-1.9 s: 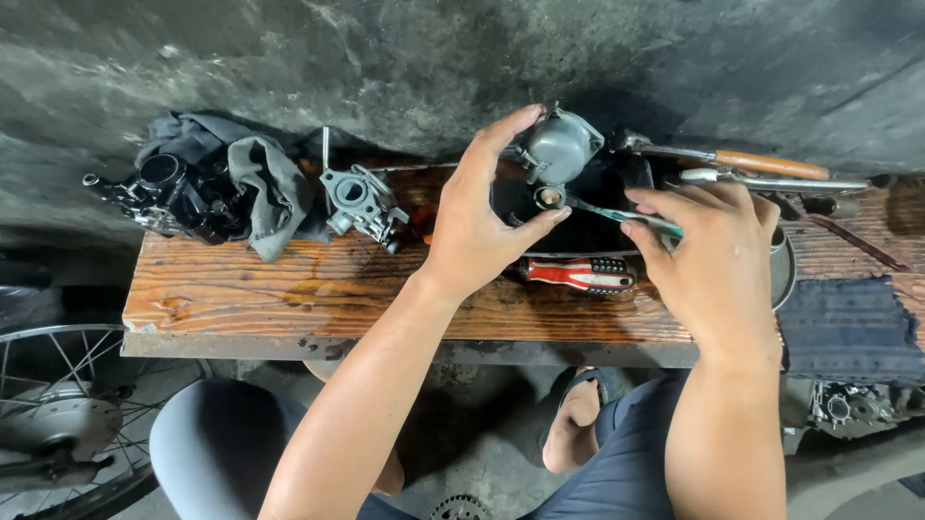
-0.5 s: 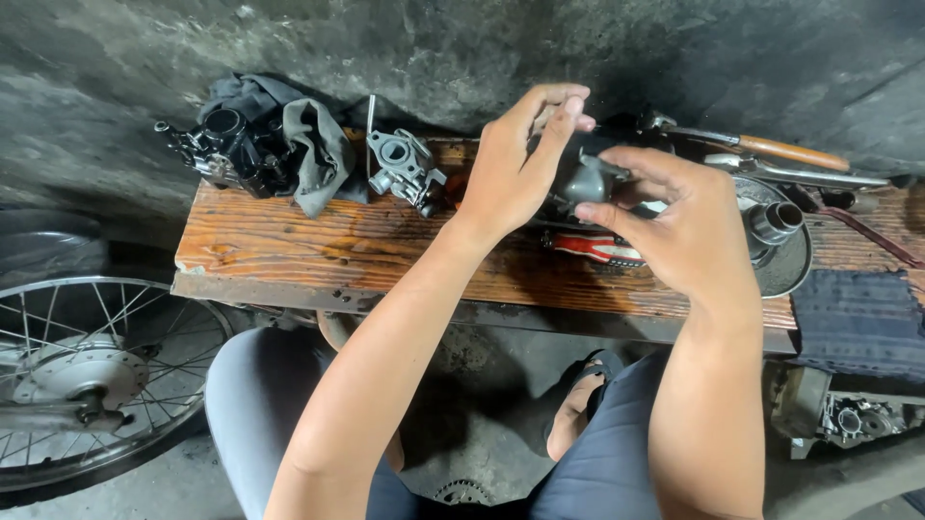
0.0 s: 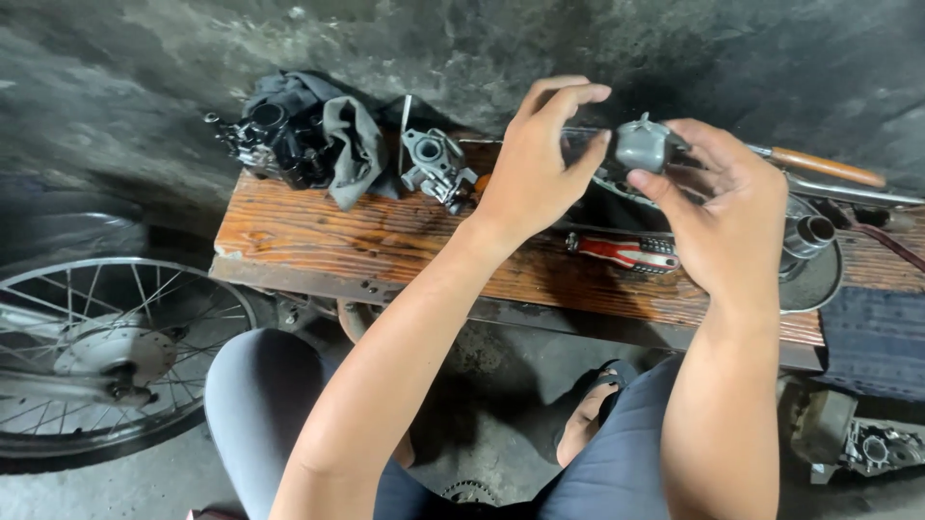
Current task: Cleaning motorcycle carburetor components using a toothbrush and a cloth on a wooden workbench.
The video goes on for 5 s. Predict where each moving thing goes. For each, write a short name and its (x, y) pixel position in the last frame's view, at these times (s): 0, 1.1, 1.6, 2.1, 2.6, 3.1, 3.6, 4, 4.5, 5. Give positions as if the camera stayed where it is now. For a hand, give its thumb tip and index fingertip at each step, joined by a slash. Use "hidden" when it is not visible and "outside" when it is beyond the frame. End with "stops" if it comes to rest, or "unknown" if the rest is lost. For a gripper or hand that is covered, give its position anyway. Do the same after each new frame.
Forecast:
grey metal carburetor float bowl: (640, 150) (619, 141) (648, 142) (705, 168) (710, 146) (717, 147) (662, 110) (650, 114) (627, 102) (595, 127)
small grey cloth: (354, 147) (348, 132) (601, 119) (695, 139) (684, 142) (690, 112) (692, 175) (680, 167) (668, 162) (713, 120)
left hand: (604, 139)/(609, 94) (371, 136)/(346, 130) (585, 87)/(608, 67) (688, 119)/(674, 121) (661, 91)/(654, 95) (671, 99)/(676, 94) (649, 102)/(656, 88) (652, 87)/(649, 70) (584, 80)/(668, 87) (571, 100)/(596, 112)
right hand: (630, 174)/(657, 132) (610, 163)/(645, 116) (643, 166)/(673, 118) (689, 188)/(697, 141) (705, 188)/(698, 144) (760, 167)/(752, 119) (658, 216)/(749, 86) (716, 142)/(705, 107) (635, 170)/(650, 116) (680, 122)/(716, 108)

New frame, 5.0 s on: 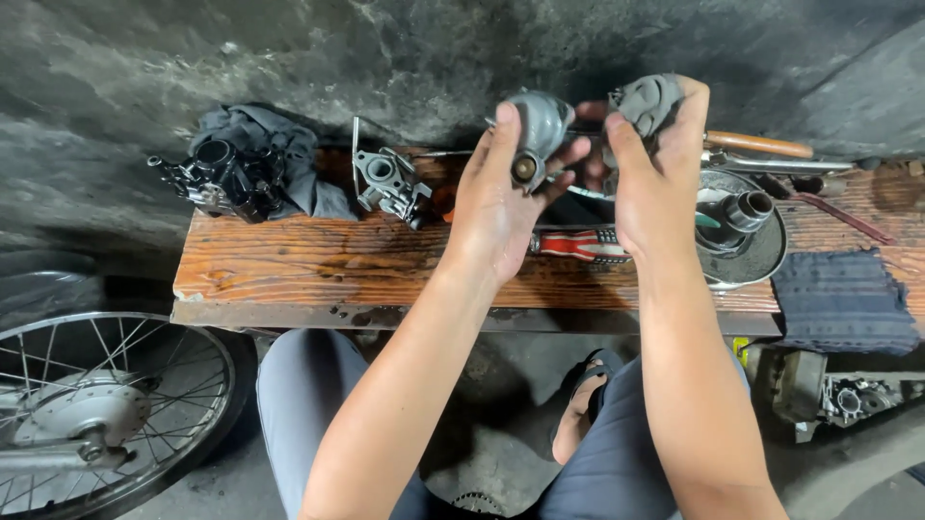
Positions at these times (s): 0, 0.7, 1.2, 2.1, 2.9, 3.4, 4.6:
grey metal carburetor float bowl: (535, 133) (529, 145) (530, 148) (533, 154) (558, 175) (573, 179) (598, 178)
small grey cloth: (642, 116) (592, 140) (618, 122) (560, 173) (579, 180) (633, 177) (645, 180)
left hand: (506, 111)/(535, 118) (520, 124)/(532, 137) (521, 129)/(533, 134) (537, 151)/(537, 127) (557, 203)/(570, 147) (563, 203)/(575, 165) (609, 227)/(615, 198)
right hand: (614, 120)/(644, 104) (597, 77)/(619, 142) (585, 96)/(616, 151) (561, 188)/(560, 144) (587, 186)/(577, 146) (674, 144)/(657, 116) (655, 171)/(675, 168)

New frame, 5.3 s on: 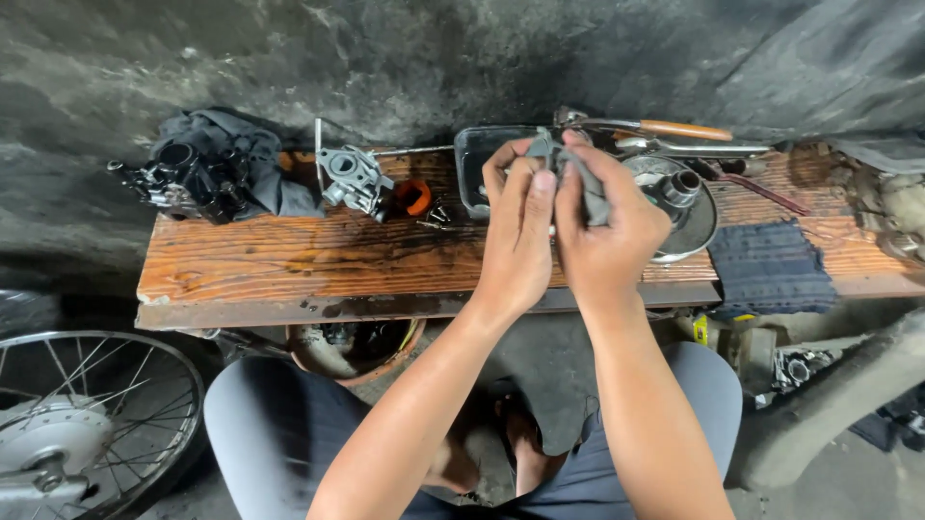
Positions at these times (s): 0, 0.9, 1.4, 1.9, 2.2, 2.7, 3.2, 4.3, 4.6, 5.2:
grey metal carburetor float bowl: (541, 153) (533, 163) (540, 171) (536, 176) (536, 167) (528, 168) (529, 170) (519, 170) (515, 175) (525, 166)
small grey cloth: (584, 183) (587, 195) (603, 187) (594, 179) (588, 201) (582, 204) (590, 205) (580, 221) (572, 221) (571, 226)
left hand: (544, 178)/(559, 185) (540, 192)/(551, 177) (561, 198)/(503, 122) (561, 203)/(537, 133) (558, 195)/(533, 125) (543, 193)/(515, 131) (531, 180)/(517, 149) (496, 167)/(509, 131) (488, 173)/(503, 142) (504, 157)/(534, 122)
right hand: (568, 162)/(571, 153) (562, 164)/(566, 159) (586, 158)/(585, 154) (555, 151)/(560, 139) (566, 178)/(577, 164) (562, 186)/(590, 174) (564, 188)/(578, 189) (550, 191)/(560, 193) (551, 191)/(556, 199) (557, 193)/(564, 184)

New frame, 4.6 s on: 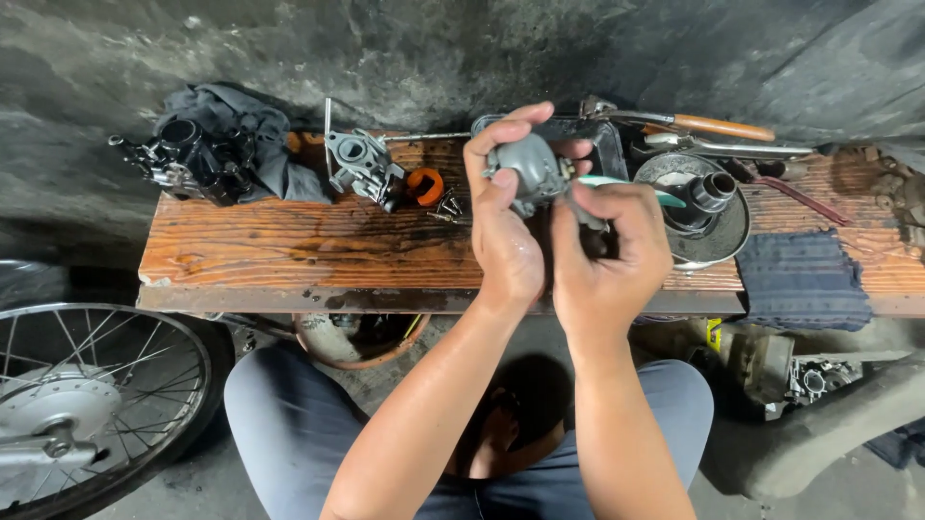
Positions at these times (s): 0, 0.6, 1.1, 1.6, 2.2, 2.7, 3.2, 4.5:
grey metal carburetor float bowl: (532, 170) (544, 163) (550, 179) (537, 177) (546, 177) (540, 175) (555, 203) (580, 222)
small grey cloth: (591, 224) (589, 229) (594, 237) (583, 223) (567, 243) (626, 224) (585, 233) (602, 279)
left hand: (502, 167)/(521, 134) (521, 153)/(557, 113) (529, 165)/(570, 146) (515, 160)/(551, 142) (550, 184)/(555, 139) (548, 191)/(541, 128) (569, 223)/(552, 217) (594, 246)/(578, 241)
right hand: (570, 190)/(575, 200) (577, 192)/(586, 183) (575, 204)/(586, 193) (591, 206)/(603, 183) (587, 196)/(597, 189) (692, 167)/(709, 156) (596, 195)/(593, 183) (623, 212)/(597, 211)

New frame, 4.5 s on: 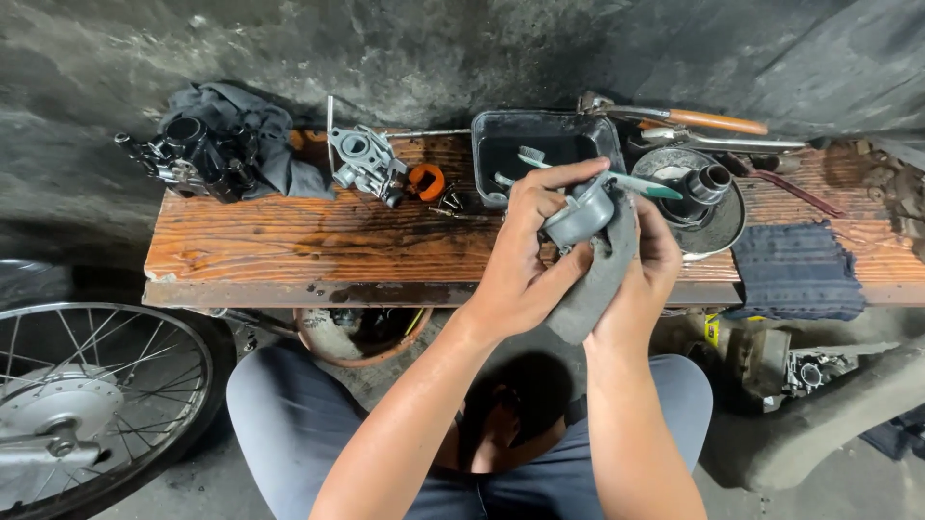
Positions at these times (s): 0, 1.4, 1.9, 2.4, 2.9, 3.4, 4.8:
grey metal carburetor float bowl: (580, 214) (541, 195) (556, 209) (547, 198) (562, 215) (555, 210) (556, 218)
small grey cloth: (601, 270) (591, 193) (589, 216) (616, 179) (621, 196) (589, 177) (601, 209)
left hand: (594, 237)/(578, 232) (569, 202)/(546, 176) (582, 231)/(564, 155) (565, 218)/(528, 137) (590, 248)/(532, 135) (583, 232)/(506, 123) (571, 230)/(560, 175)
right hand: (622, 204)/(596, 204) (579, 213)/(582, 195) (608, 193)/(604, 175) (644, 190)/(640, 167) (636, 176)/(654, 164) (577, 207)/(575, 178) (584, 193)/(587, 188)

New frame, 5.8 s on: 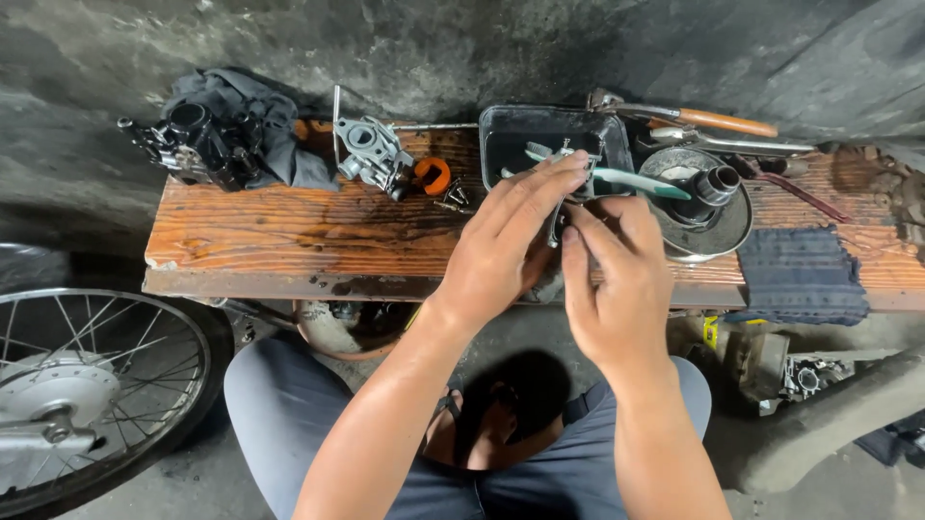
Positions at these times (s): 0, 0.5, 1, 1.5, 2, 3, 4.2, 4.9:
grey metal carburetor float bowl: (567, 205) (574, 204) (531, 190) (538, 211) (573, 193) (541, 162) (551, 139) (558, 138)
small grey cloth: (590, 238) (565, 290) (626, 229) (561, 237) (594, 218) (559, 214) (586, 178) (596, 177)
left hand: (555, 212)/(577, 175) (567, 217)/(584, 186) (548, 203)/(526, 165) (533, 228)/(555, 163) (529, 225)/(538, 146) (521, 173)/(537, 116) (562, 180)/(536, 116) (585, 183)/(553, 98)
right hand: (575, 229)/(565, 212) (597, 228)/(565, 256) (693, 217)/(677, 195) (549, 234)/(577, 201) (596, 225)/(613, 209) (545, 221)/(550, 217) (560, 191)/(590, 177) (588, 155)/(588, 147)

